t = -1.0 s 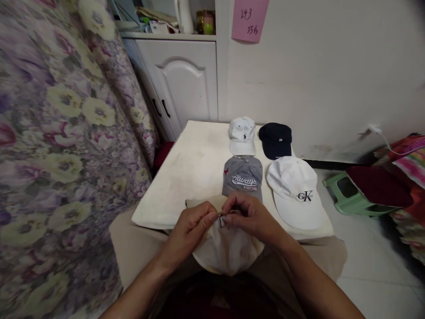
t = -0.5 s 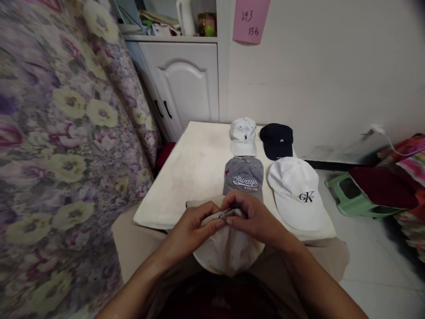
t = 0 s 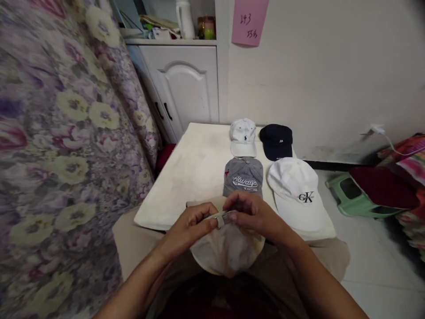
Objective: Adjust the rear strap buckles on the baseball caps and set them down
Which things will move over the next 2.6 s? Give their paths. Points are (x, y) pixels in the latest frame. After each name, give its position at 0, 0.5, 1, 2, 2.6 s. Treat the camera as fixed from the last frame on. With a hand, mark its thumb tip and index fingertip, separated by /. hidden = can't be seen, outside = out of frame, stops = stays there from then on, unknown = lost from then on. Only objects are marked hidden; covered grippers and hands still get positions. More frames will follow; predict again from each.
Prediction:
beige baseball cap: (226, 245) (224, 247) (223, 248) (209, 249) (211, 246)
left hand: (220, 219)/(215, 228) (223, 224)/(215, 239) (219, 226)/(215, 237) (192, 227)/(194, 231) (180, 186)/(186, 179)
right hand: (228, 219)/(226, 210) (226, 219)/(226, 218) (226, 232)/(227, 229) (221, 207)/(224, 203) (259, 229)/(241, 218)

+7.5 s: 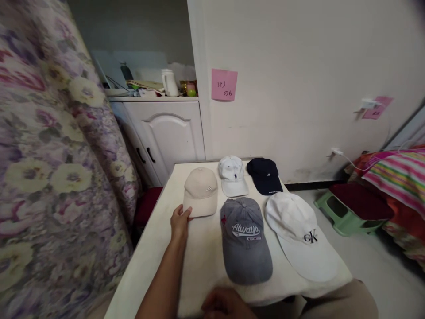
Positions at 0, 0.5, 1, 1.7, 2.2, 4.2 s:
right hand: outside/(204, 312) outside/(205, 311) outside/(206, 311) outside/(217, 309) (253, 304)/(247, 299) (252, 294)/(247, 290)

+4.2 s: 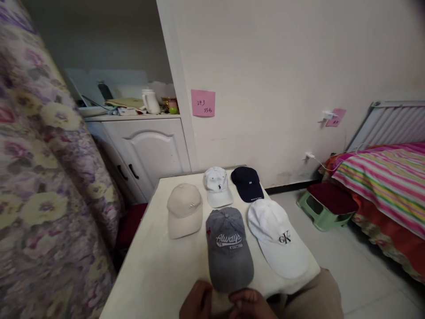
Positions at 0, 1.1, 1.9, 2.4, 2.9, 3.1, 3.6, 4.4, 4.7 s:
beige baseball cap: (185, 209) (185, 209) (185, 209) (185, 209) (185, 208) (179, 213) (207, 264) outside outside
left hand: (209, 291)/(213, 295) (212, 238)/(186, 208) (209, 239)/(199, 220) (184, 258)/(180, 253) (181, 232)/(179, 223) (177, 244)/(175, 233) (193, 306)/(197, 291) (200, 297)/(209, 289) (210, 301)/(209, 306)
right hand: (236, 302)/(232, 300) (258, 225)/(272, 191) (254, 226)/(255, 209) outside outside (207, 315)/(204, 314) (247, 241)/(231, 237) (284, 291)/(268, 285) (276, 304)/(253, 282)

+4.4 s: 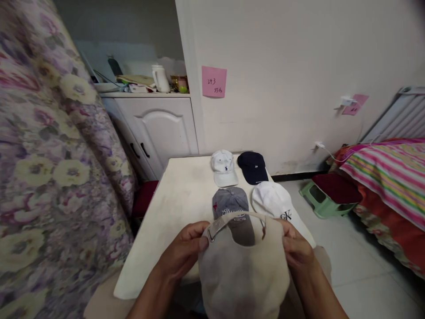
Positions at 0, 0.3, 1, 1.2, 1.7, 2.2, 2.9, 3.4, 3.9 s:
beige baseball cap: (243, 270) (232, 273) (231, 260) (231, 258) (235, 258) (227, 252) (229, 252) (227, 250) (227, 249)
left hand: (209, 242)/(216, 239) (218, 245)/(217, 250) (229, 245)/(228, 251) (230, 244)/(229, 249) (232, 244)/(230, 254) (222, 235)/(220, 243) (223, 231)/(219, 239) (221, 230)/(216, 240) (223, 229)/(221, 242)
right hand: (281, 244)/(267, 241) (272, 255)/(253, 240) (239, 244)/(226, 237) (240, 244)/(230, 240) (239, 247)/(238, 242) (229, 239)/(224, 233) (231, 233)/(222, 230) (229, 232)/(220, 227) (230, 227)/(227, 229)

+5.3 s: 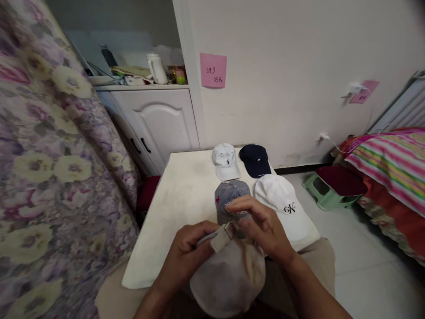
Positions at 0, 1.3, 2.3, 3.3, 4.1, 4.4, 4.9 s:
beige baseball cap: (228, 273) (217, 287) (217, 285) (213, 284) (214, 286) (214, 285) (216, 280)
left hand: (222, 237)/(228, 237) (213, 248)/(212, 254) (210, 243)/(208, 249) (208, 238)/(206, 249) (214, 247)/(210, 254) (212, 245)/(210, 254) (211, 237)/(211, 247)
right hand: (239, 223)/(231, 216) (219, 241)/(223, 241) (217, 247)/(214, 233) (215, 245)/(210, 237) (215, 247)/(217, 239) (218, 235)/(221, 232) (236, 225)/(231, 223)

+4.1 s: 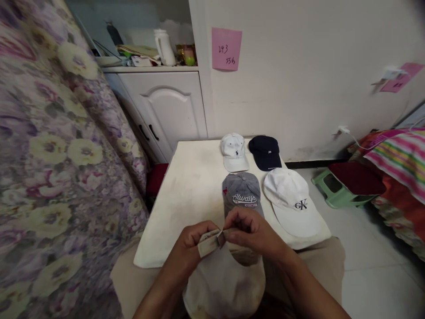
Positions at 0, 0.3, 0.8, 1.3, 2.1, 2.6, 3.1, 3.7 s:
beige baseball cap: (224, 278) (224, 277) (226, 272) (224, 264) (210, 239) (218, 239) (217, 236) (186, 179)
left hand: (225, 240)/(220, 246) (223, 238)/(219, 246) (222, 230)/(221, 239) (215, 221)/(210, 232) (185, 195)/(185, 195) (183, 200)/(190, 200) (202, 266)/(208, 240) (177, 192)/(176, 180)
right hand: (225, 240)/(227, 231) (228, 227)/(230, 224) (247, 219)/(241, 216) (261, 242)/(252, 237) (246, 240)/(234, 231) (251, 202)/(247, 197) (246, 194)/(245, 191) (211, 249)/(212, 248)

